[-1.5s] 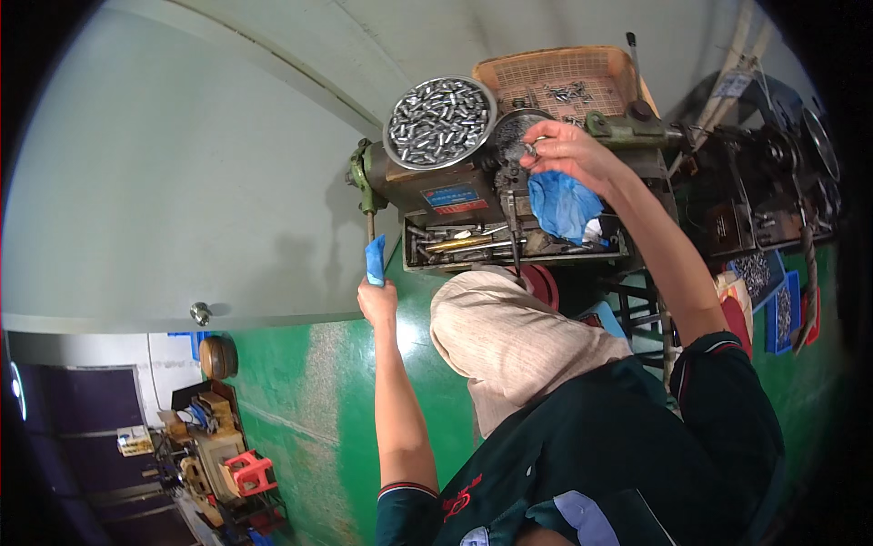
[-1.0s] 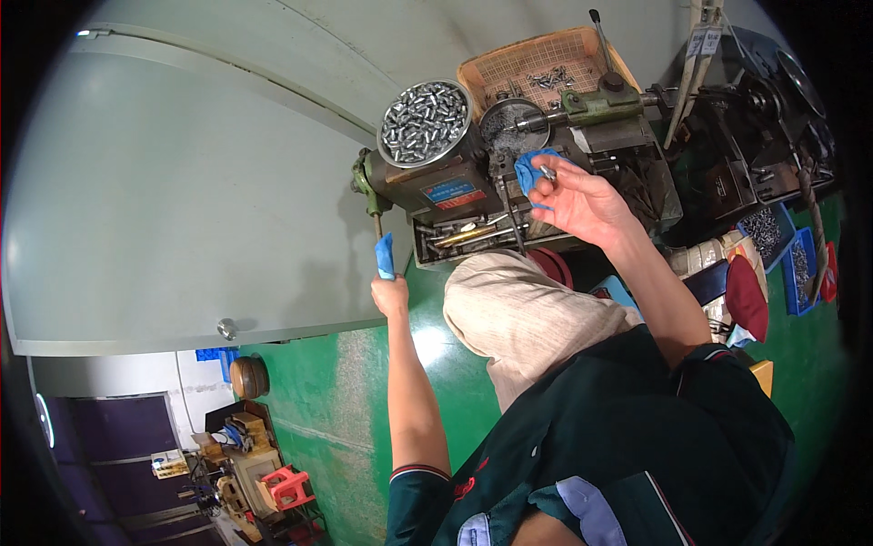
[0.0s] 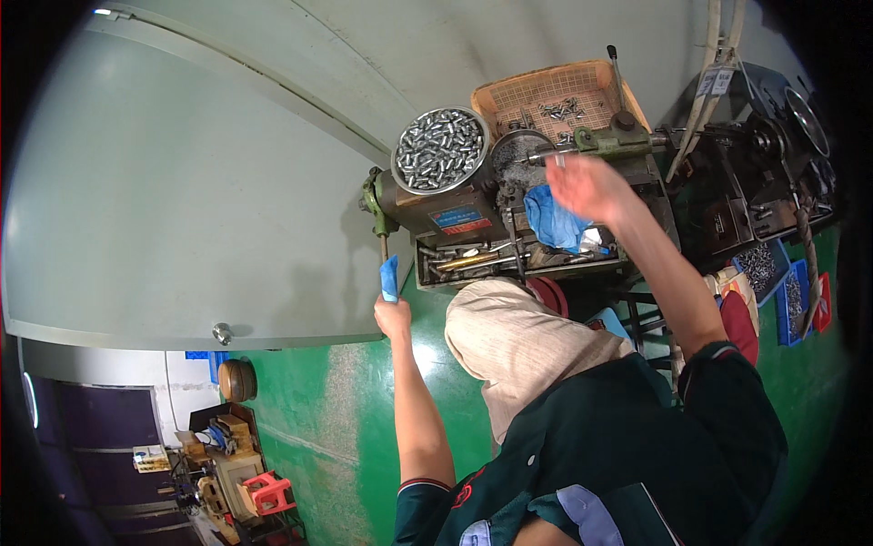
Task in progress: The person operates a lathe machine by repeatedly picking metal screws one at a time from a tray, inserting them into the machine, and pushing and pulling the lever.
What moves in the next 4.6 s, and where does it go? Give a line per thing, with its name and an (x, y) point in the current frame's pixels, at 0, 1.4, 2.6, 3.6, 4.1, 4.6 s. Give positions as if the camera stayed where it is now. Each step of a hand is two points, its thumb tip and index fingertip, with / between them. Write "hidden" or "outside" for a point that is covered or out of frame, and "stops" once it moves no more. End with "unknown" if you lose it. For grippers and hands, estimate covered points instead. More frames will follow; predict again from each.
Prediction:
small metal screw: hidden (460, 115) (505, 138) hidden hidden hidden
right hand: (568, 155)/(555, 157) (463, 117)/(462, 113) (512, 142)/(514, 135) (508, 166)/(507, 155) stops

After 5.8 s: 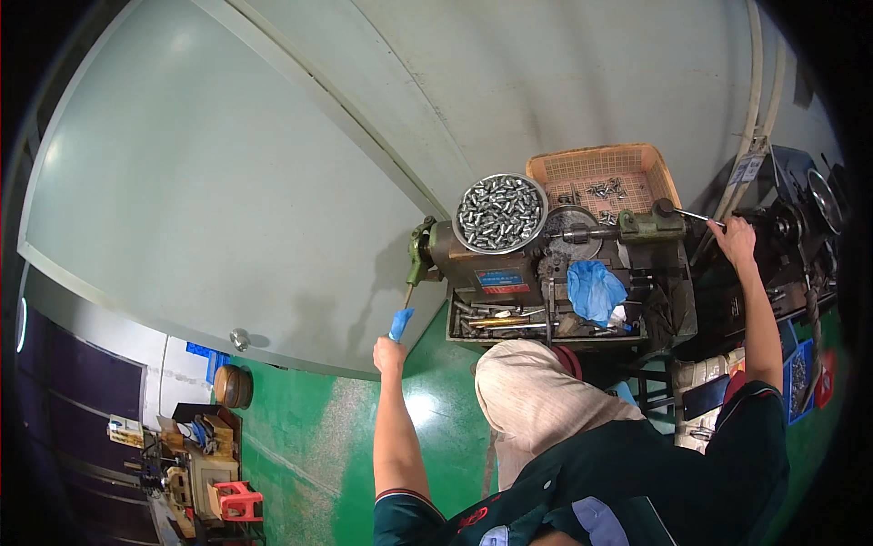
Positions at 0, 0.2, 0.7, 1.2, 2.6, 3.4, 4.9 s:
lathe lever with blue-wrapped handle: (402, 315) (403, 315) (402, 315) (400, 315) (400, 315) (426, 316) (426, 316)
metal lathe lever with black knob: (700, 217) (699, 221) (700, 219) (700, 219) (689, 176) stops
left hand: (395, 345)/(394, 341) (395, 345)/(394, 341) (396, 342)/(391, 342) (397, 341)/(391, 343) (396, 342)/(390, 344) (429, 345)/(423, 341) (429, 346)/(423, 342)
right hand: (712, 221)/(727, 227) (710, 226)/(727, 236) (709, 224)/(730, 234) (709, 224)/(729, 232) (584, 208)/(584, 199) (551, 234)/(551, 222) (552, 221)/(554, 213)

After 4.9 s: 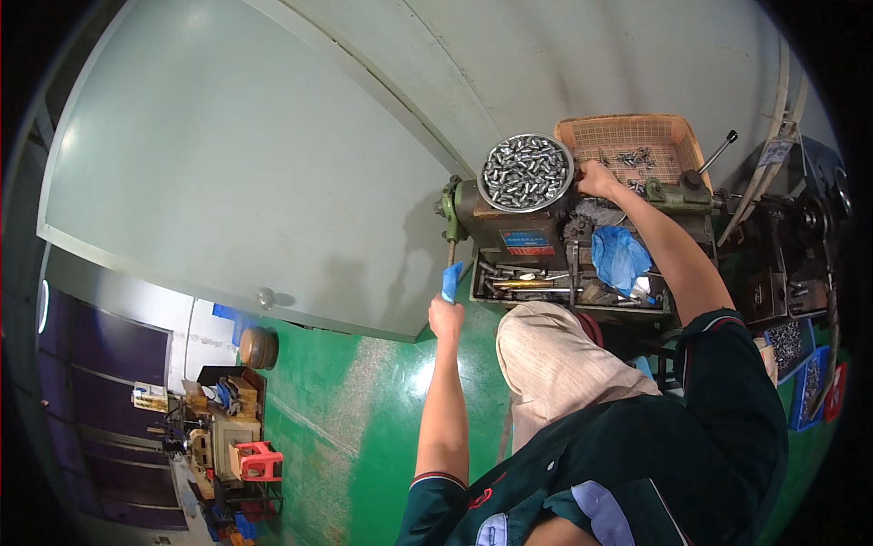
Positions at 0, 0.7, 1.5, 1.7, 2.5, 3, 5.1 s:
lathe lever with blue-wrapped handle: (450, 274) (452, 273) (430, 273) (432, 271) (433, 271) (435, 270) (460, 270)
metal lathe lever with black knob: (718, 153) (718, 153) (718, 153) (710, 164) (728, 199) (723, 197) (709, 149)
left hand: (452, 304)/(446, 301) (454, 303)/(447, 301) (423, 304)/(419, 302) (424, 302)/(421, 301) (427, 301)/(422, 301) (428, 302)/(424, 300) (460, 304)/(455, 299)
right hand: (580, 186)/(582, 177) (577, 201)/(575, 190) (650, 131)/(656, 125) (704, 142)/(714, 140) (742, 210)/(755, 218) (741, 210)/(757, 220) (590, 190)/(591, 183)

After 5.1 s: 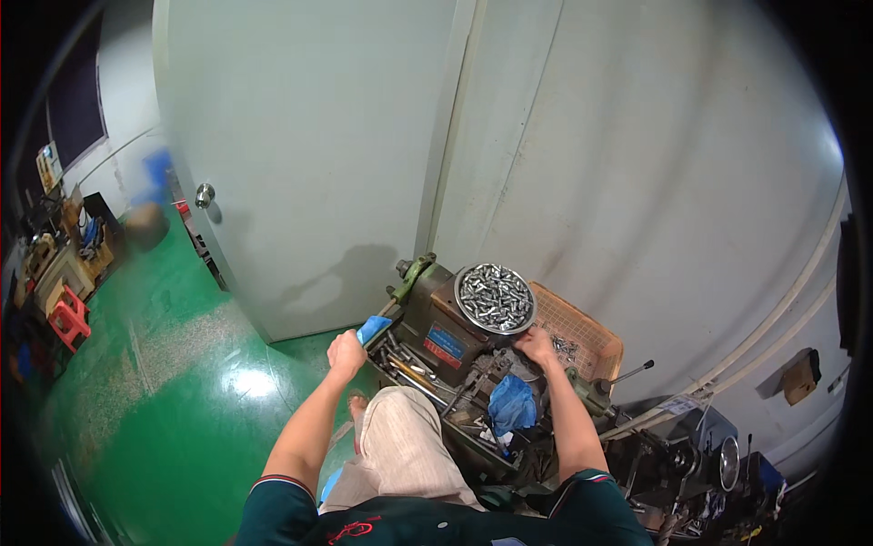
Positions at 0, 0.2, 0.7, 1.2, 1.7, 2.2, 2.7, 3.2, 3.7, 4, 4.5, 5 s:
lathe lever with blue-wrapped handle: (378, 324) (378, 322) (377, 322) (378, 323) (378, 324) (377, 323) (378, 324) (356, 306) stops
metal lathe lever with black knob: (630, 374) (630, 374) (630, 374) (630, 374) (630, 374) (630, 374) (630, 374) (630, 374) (625, 376) (634, 377) (629, 379) (626, 411)
small metal screw: hidden hidden (531, 294) (527, 290) (556, 310) hidden hidden hidden hidden hidden hidden hidden
left hand: (357, 350)/(355, 342) (358, 349)/(355, 341) (359, 350)/(355, 342) (359, 350)/(355, 340) (360, 351)/(356, 341) (358, 350)/(355, 342) (359, 351)/(356, 342) (329, 326)/(329, 324) stops
right hand: (517, 343)/(522, 339) (552, 317)/(559, 314) (526, 297)/(532, 294) (530, 292)/(533, 290) (553, 309)/(555, 308) (513, 343)/(517, 333) (508, 345)/(511, 334) (508, 345)/(510, 334) (623, 349)/(632, 353) (647, 400)/(657, 404) (629, 370)/(635, 371) (638, 421)/(645, 432)

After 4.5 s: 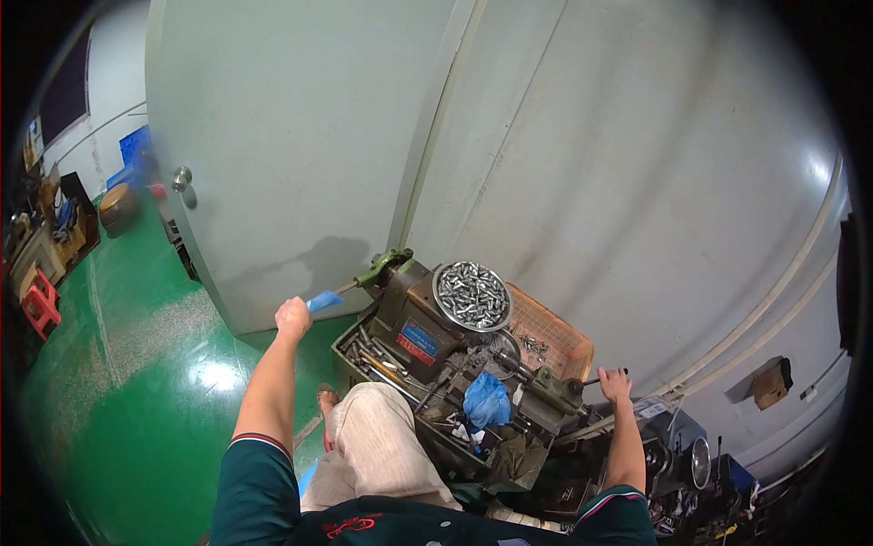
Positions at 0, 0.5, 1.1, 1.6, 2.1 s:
metal lathe lever with black knob: (600, 379) (597, 411) stops
right hand: (600, 371)/(606, 372) (610, 421)/(616, 432) (604, 425)/(612, 438) stops

